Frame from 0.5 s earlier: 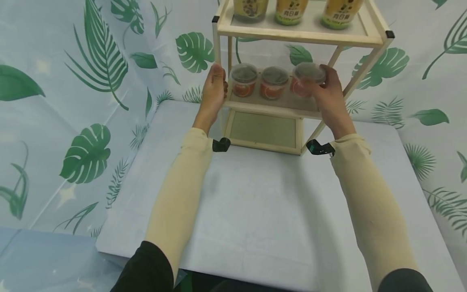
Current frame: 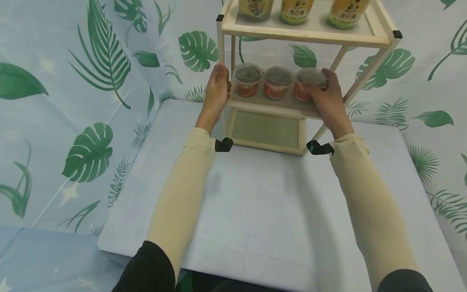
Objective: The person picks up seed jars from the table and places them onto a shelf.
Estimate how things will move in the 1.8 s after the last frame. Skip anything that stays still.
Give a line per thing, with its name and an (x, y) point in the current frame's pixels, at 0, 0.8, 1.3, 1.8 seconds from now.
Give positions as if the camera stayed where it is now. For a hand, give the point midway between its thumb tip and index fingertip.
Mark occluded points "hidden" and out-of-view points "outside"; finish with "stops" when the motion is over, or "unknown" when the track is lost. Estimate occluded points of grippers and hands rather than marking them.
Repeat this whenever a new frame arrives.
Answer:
right hand: (322, 75) (324, 77) (323, 78) (323, 95)

